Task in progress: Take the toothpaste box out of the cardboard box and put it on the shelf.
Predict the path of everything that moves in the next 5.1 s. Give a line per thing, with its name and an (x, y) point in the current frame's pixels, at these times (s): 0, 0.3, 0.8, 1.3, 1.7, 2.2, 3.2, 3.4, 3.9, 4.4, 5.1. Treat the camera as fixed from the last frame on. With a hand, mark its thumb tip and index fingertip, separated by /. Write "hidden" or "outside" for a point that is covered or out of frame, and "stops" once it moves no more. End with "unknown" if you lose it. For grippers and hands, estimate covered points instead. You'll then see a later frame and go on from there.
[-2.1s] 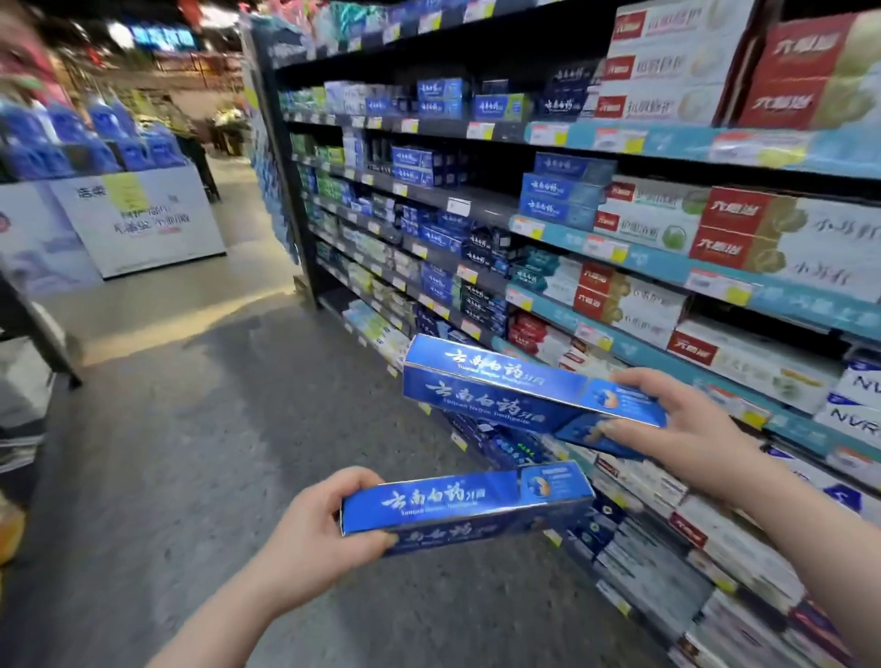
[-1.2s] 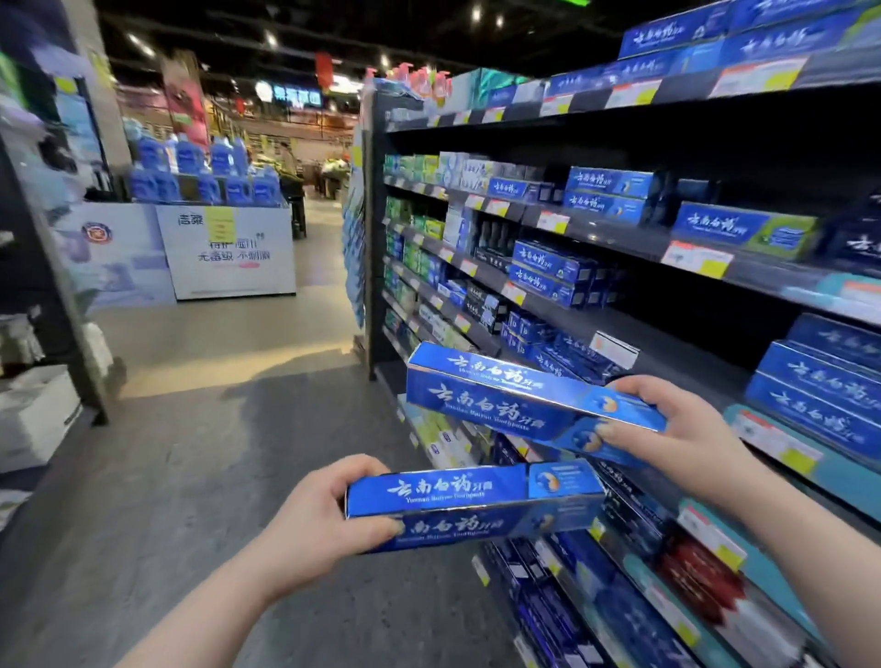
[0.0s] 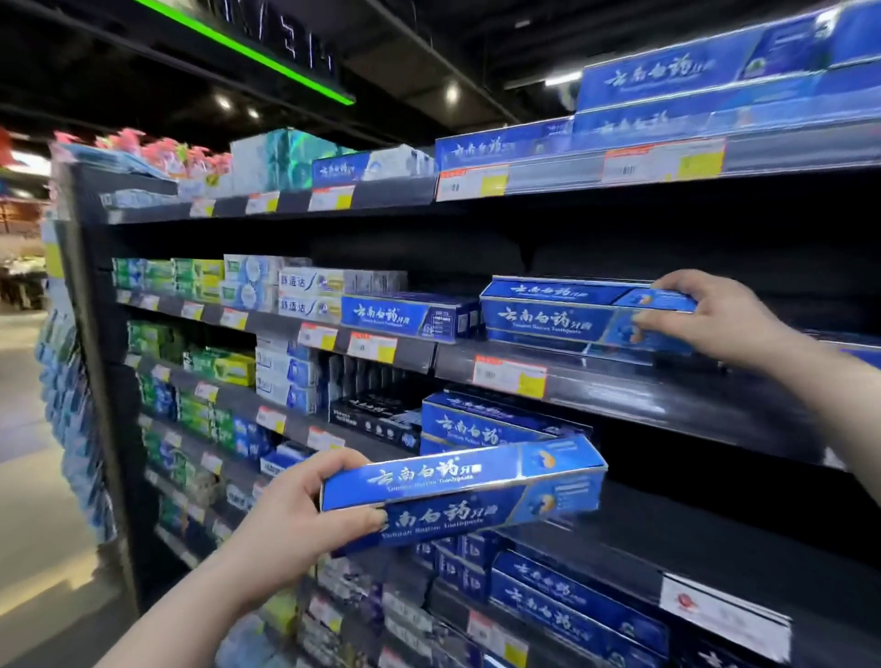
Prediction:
blue Yunnan Baiyao toothpaste box: (585, 314) (563, 328) (546, 337) (544, 334) (544, 336) (544, 336) (546, 337) (548, 338) (555, 336) (559, 335) (522, 329)
blue Yunnan Baiyao toothpaste box: (464, 492) (462, 447) (462, 421) (467, 370) (536, 268) (560, 299) (553, 297) (554, 297) (561, 295) (564, 295) (527, 296)
left hand: (388, 518)/(385, 486) (412, 458)/(405, 436) (413, 424)/(413, 405) (431, 381)/(423, 359) (490, 269)/(495, 260) (511, 289)/(517, 270) (494, 313)/(475, 309) (496, 312)/(475, 311) (506, 310)/(484, 309) (508, 308)/(482, 307) (574, 488)/(590, 455)
right hand: (631, 315)/(641, 292) (608, 329)/(614, 316) (598, 344)/(611, 320) (620, 326)/(638, 305) (695, 353)/(707, 335) (690, 355)/(699, 343) (631, 324)/(663, 341) (632, 326)/(659, 342) (633, 326)/(655, 341) (633, 324)/(657, 331) (714, 510)/(777, 478)

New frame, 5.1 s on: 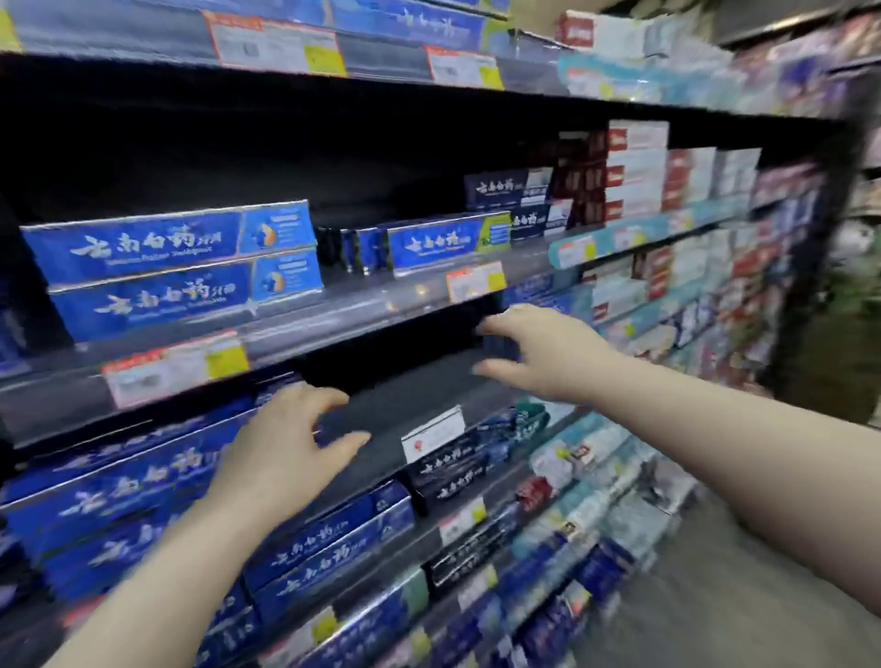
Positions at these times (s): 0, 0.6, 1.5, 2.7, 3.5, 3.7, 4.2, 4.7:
left hand: (365, 427)/(351, 391) (849, 592)/(789, 531) outside outside (879, 449)/(851, 448) (880, 478)/(853, 475) (851, 527)/(823, 520) (813, 531)/(786, 522)
right hand: (469, 362)/(473, 322) outside outside outside outside/(869, 431) (878, 460)/(865, 462) (842, 508)/(821, 505) (809, 513)/(783, 504)

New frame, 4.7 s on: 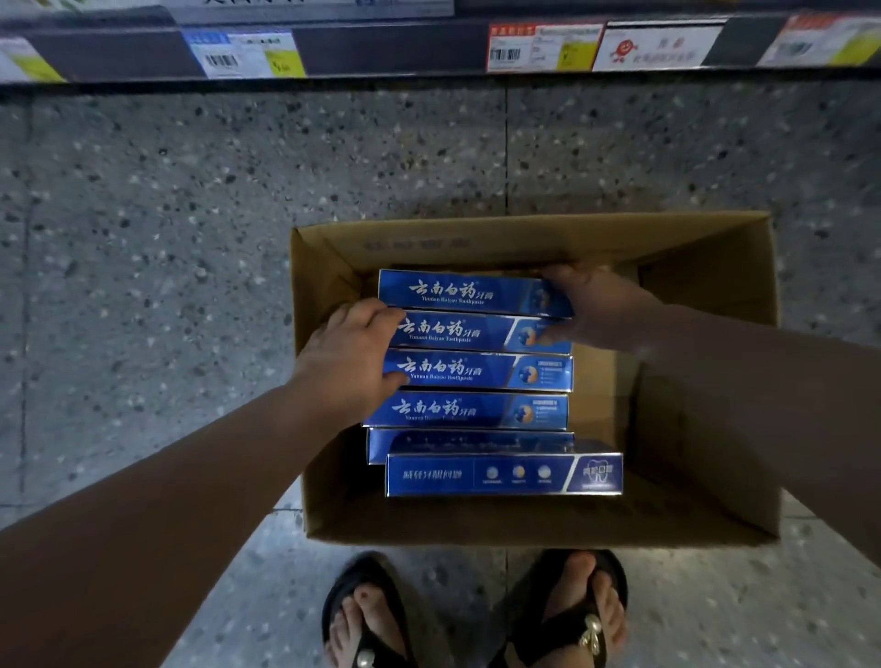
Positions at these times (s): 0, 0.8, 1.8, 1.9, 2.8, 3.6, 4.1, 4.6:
blue Yunnan Baiyao toothpaste box: (474, 292) (593, 297) hidden hidden hidden hidden hidden hidden
left hand: (409, 368)/(401, 297) (411, 347)/(408, 302) unknown
right hand: (536, 336)/(539, 269) (666, 360)/(679, 296) unknown

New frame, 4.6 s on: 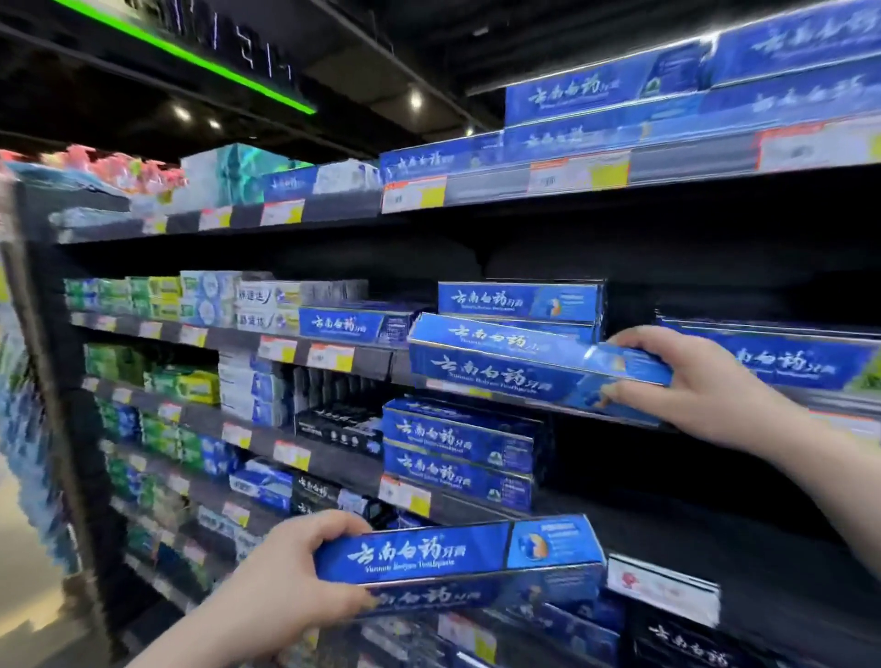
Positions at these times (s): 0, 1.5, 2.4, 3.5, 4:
blue Yunnan Baiyao toothpaste box: (540, 365) hidden (495, 343) (496, 340) (506, 337)
blue Yunnan Baiyao toothpaste box: (461, 565) (427, 313) (502, 303) (500, 301) (510, 300)
left hand: (379, 603)/(382, 549) (374, 342)/(401, 311) (458, 295)/(460, 275) (446, 324)/(420, 322) (460, 318)/(437, 318)
right hand: (598, 394)/(599, 357) (587, 305)/(591, 296) (575, 338)/(592, 328) (568, 338)/(601, 356) (574, 336)/(594, 349)

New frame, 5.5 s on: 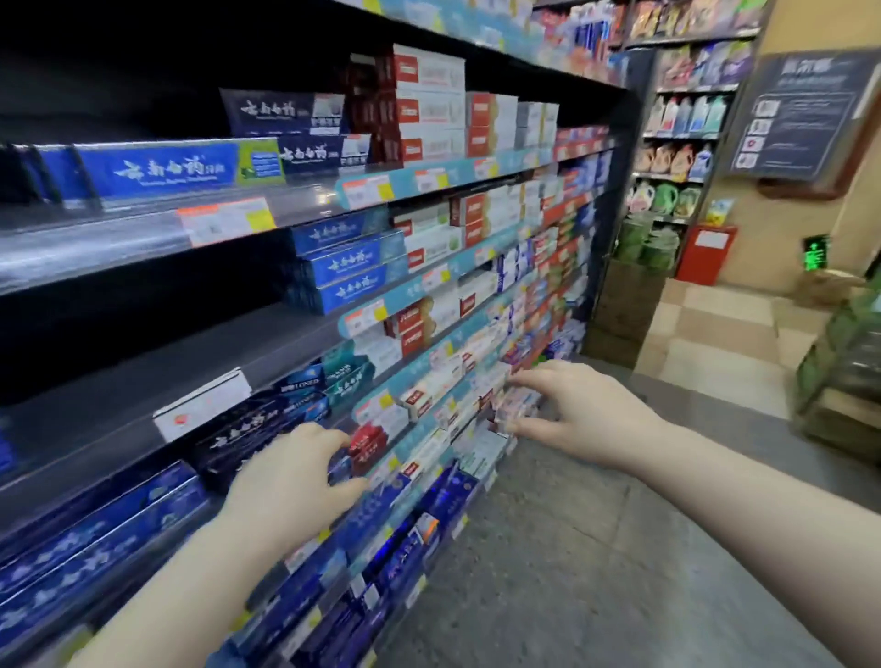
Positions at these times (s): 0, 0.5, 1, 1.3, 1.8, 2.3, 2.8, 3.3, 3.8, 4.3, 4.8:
blue Yunnan Baiyao toothpaste box: hidden (608, 425) (608, 425) (608, 425) (608, 425) (608, 425) (608, 425) (608, 425) (608, 425) (607, 426) (598, 405)
left hand: (378, 466)/(358, 425) (693, 479)/(657, 452) (705, 406)/(681, 395) (709, 374)/(689, 365) (716, 337)/(696, 334) (679, 320)/(659, 319) (639, 322)/(623, 324) (642, 365)/(635, 373) (634, 414)/(623, 416) (620, 431)/(608, 432) (614, 436)/(598, 433)
right hand: (496, 423)/(499, 372) (839, 486)/(822, 448) (827, 410)/(823, 392) (814, 376)/(817, 365) (811, 327)/(806, 320) (740, 297)/(731, 293) (683, 299)/(672, 300) (636, 341)/(631, 343) (620, 397)/(608, 398) (618, 421)/(602, 421) (611, 404)/(600, 402)

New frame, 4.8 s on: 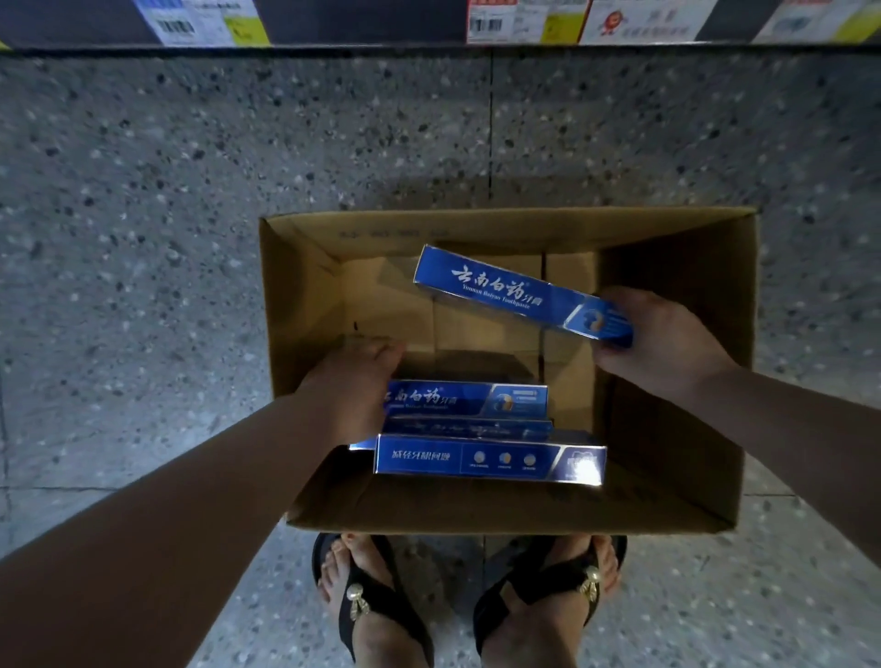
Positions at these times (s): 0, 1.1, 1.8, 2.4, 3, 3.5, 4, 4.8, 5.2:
blue Yunnan Baiyao toothpaste box: (454, 399) outside hidden hidden hidden hidden hidden hidden hidden

